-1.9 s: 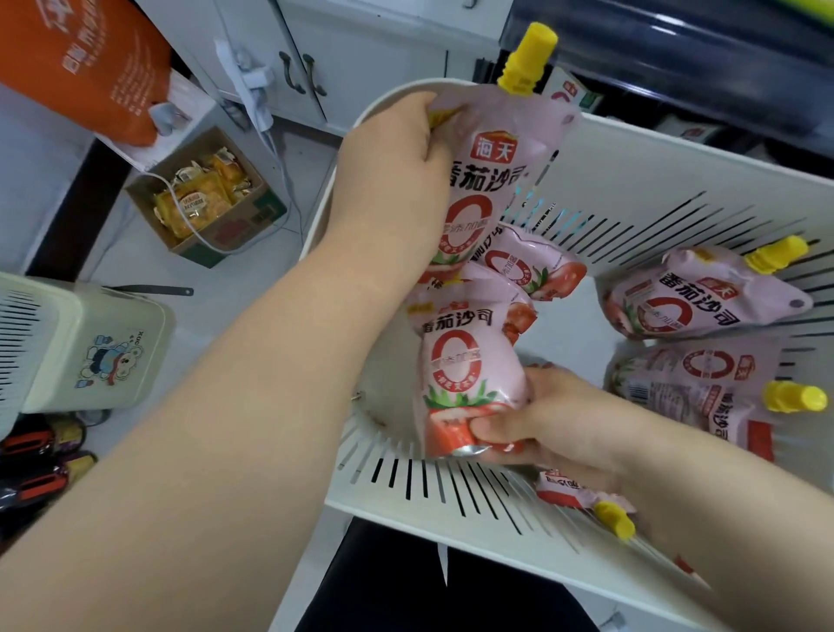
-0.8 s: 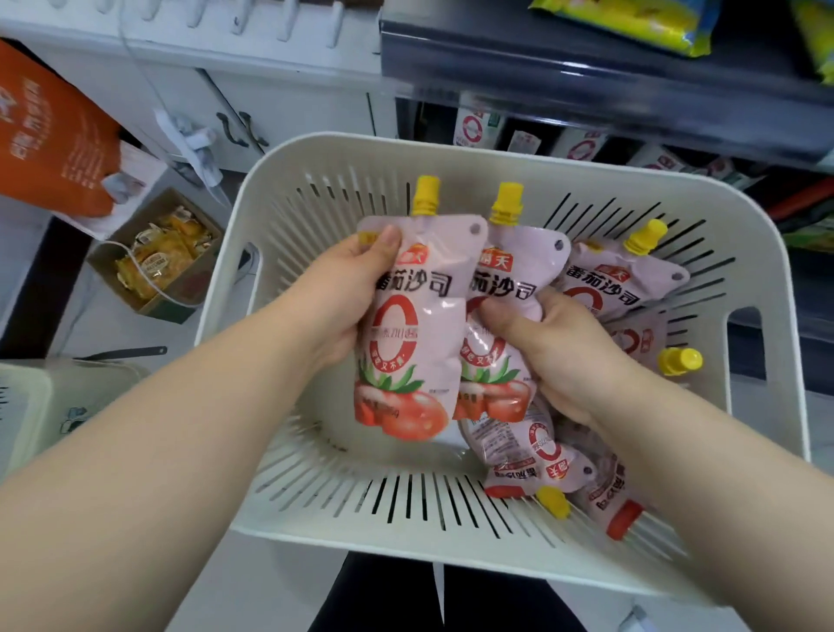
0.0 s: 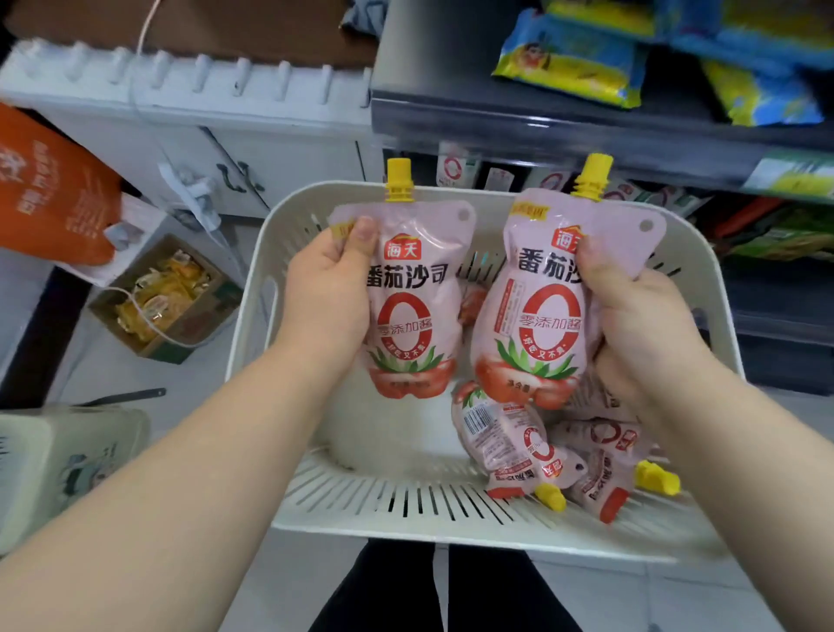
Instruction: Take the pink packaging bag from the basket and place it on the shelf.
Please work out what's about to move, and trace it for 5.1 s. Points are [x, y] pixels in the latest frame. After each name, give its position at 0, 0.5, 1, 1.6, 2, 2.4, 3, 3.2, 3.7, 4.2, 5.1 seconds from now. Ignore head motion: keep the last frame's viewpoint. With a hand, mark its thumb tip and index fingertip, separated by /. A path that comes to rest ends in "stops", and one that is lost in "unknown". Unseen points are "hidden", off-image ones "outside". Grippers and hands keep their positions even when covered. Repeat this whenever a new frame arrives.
pink ketchup pouch with yellow cap: [408, 297] hidden hidden hidden hidden hidden hidden hidden hidden outside outside

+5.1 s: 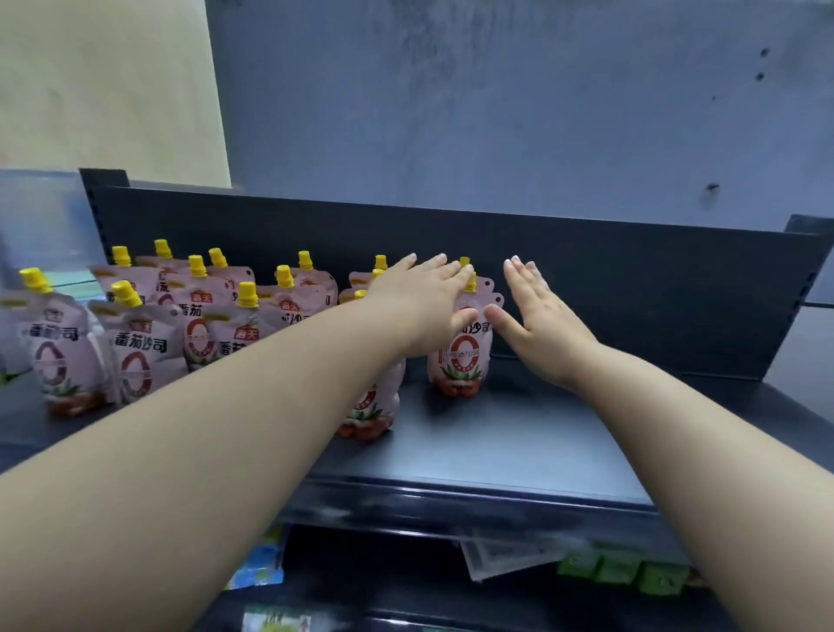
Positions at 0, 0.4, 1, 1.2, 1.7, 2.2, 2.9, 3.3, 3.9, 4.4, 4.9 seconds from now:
left hand: [478, 302]/[473, 254] [445, 390]/[434, 322] outside/[75, 591] outside outside outside outside outside outside outside outside
right hand: [485, 303]/[506, 256] [441, 394]/[453, 323] outside/[104, 600] outside outside outside outside outside outside outside outside

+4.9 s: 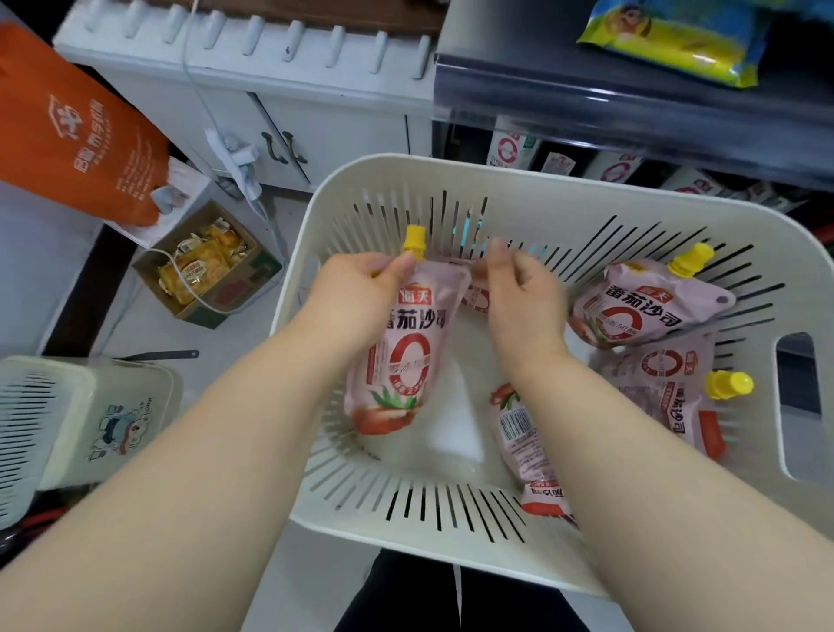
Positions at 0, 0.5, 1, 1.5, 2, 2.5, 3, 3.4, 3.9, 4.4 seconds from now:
pink ketchup pouch with yellow cap: [401, 345] [397, 344] [409, 325] [412, 292] [405, 290] [414, 279] [483, 244] hidden hidden hidden
pink ketchup pouch with yellow cap: [476, 289] [456, 290] [497, 315] [511, 301] [517, 289] [512, 291] [634, 251] hidden hidden hidden
left hand: [415, 250]/[422, 274] [409, 269]/[402, 289] [400, 246]/[410, 273] [399, 250]/[407, 258] [407, 277]/[408, 279] [414, 258]/[420, 256] [490, 163]/[481, 182] unknown
right hand: [490, 241]/[470, 269] [464, 300]/[471, 291] [525, 294]/[504, 298] [532, 303]/[535, 289] [524, 268]/[520, 260] [510, 276]/[511, 261] [668, 184]/[666, 191] unknown

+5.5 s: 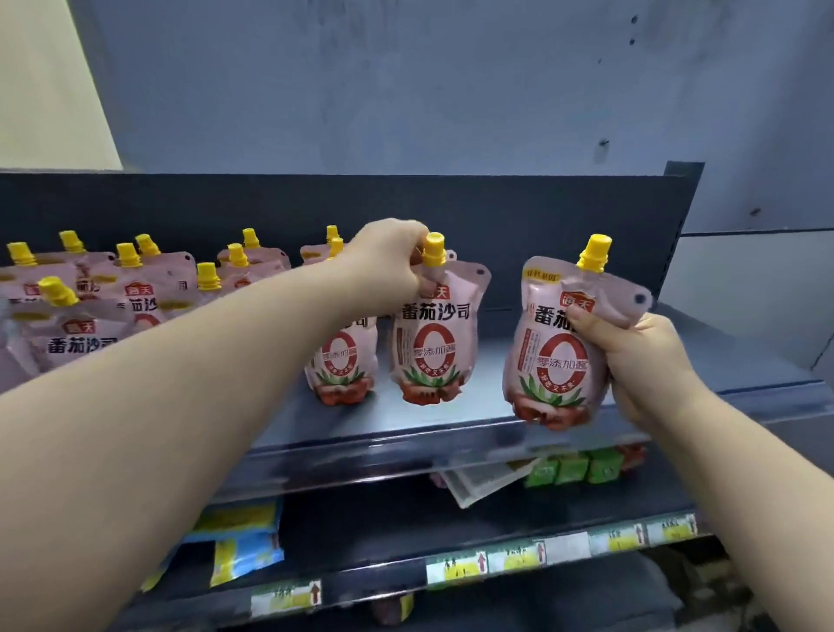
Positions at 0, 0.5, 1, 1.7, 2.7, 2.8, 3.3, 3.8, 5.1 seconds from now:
pink ketchup pouch with yellow cap: [435, 332] [467, 324] [488, 317] [495, 302] [458, 377] [458, 377] hidden hidden hidden
pink ketchup pouch with yellow cap: [566, 345] [545, 293] [526, 288] [482, 279] [505, 284] [505, 284] hidden hidden hidden
left hand: [434, 276]/[430, 272] [430, 295]/[439, 283] [465, 290]/[461, 268] [453, 290]/[461, 278] [310, 347]/[308, 264] [218, 408]/[214, 311] outside outside outside
right hand: [569, 308]/[563, 303] [550, 262]/[546, 262] [524, 263]/[524, 263] [480, 263]/[478, 262] [356, 280]/[347, 205] [267, 346]/[260, 252] outside outside outside

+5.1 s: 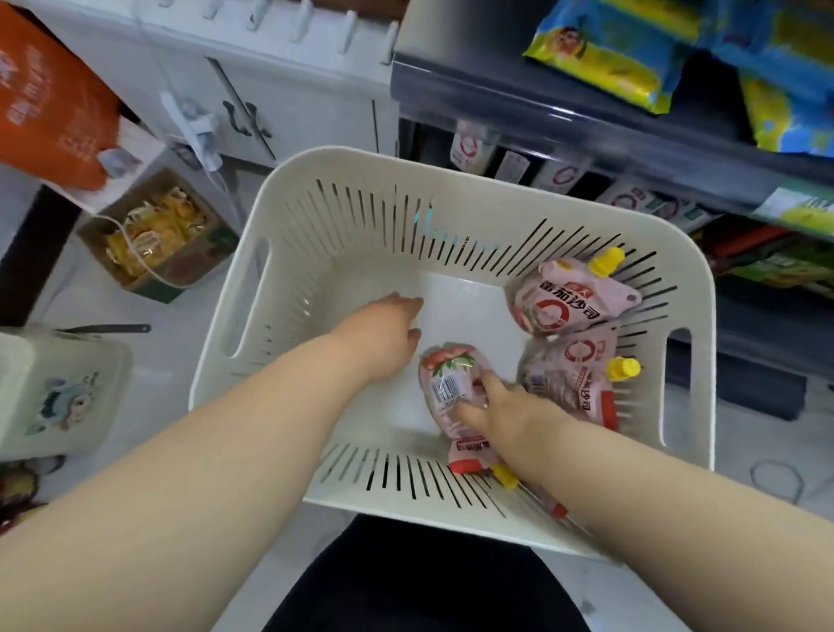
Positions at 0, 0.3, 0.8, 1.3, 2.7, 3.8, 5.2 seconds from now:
pink ketchup pouch with yellow cap: [459, 397] [457, 394] [455, 332] [440, 309] [530, 298] [517, 295] [376, 297]
pink ketchup pouch with yellow cap: [567, 298] [567, 298] [567, 298] [567, 298] [567, 298] [567, 298] [452, 311]
left hand: [417, 326]/[416, 291] [415, 329]/[409, 308] [389, 329]/[441, 296] [422, 271]/[433, 288] [455, 301]/[451, 327] [436, 293]/[427, 323] [359, 274]/[365, 261]
right hand: [517, 442]/[457, 401] [502, 462]/[472, 445] [463, 309]/[466, 326] [460, 258]/[442, 268] [552, 290]/[551, 280] [554, 285]/[546, 276] [428, 260]/[466, 274]

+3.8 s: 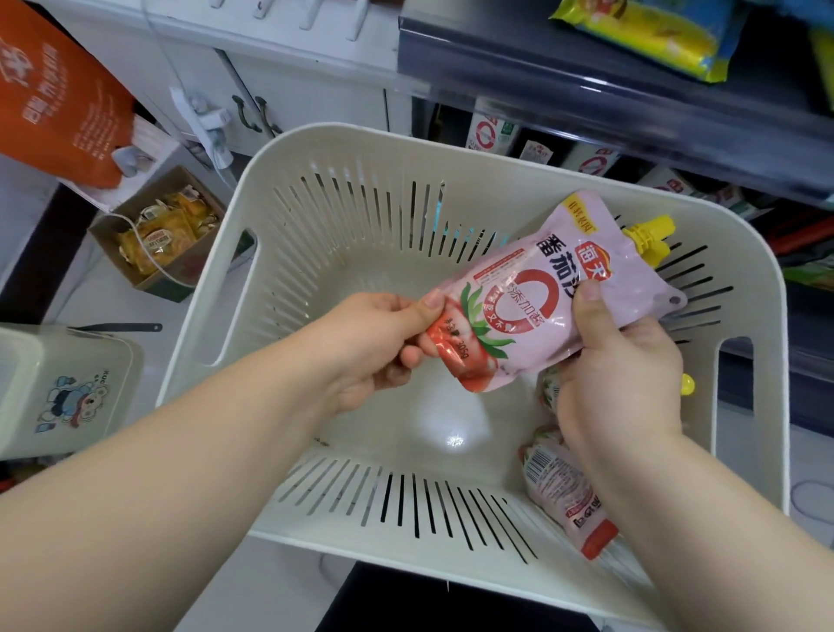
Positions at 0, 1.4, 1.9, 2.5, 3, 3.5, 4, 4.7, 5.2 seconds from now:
pink ketchup pouch with yellow cap: [541, 297] [379, 299] [401, 272] [403, 277] [413, 228] hidden hidden hidden hidden
pink ketchup pouch with yellow cap: [665, 300] [465, 313] [474, 290] [471, 285] [546, 295] hidden hidden hidden hidden
left hand: [446, 294]/[435, 328] [361, 272]/[368, 258] [373, 248]/[373, 253] [402, 265]/[400, 253] [404, 189]/[418, 193] unknown
right hand: [584, 286]/[576, 276] [438, 256]/[480, 272] [449, 253]/[474, 217] [477, 280]/[477, 269] [574, 243]/[556, 254] unknown

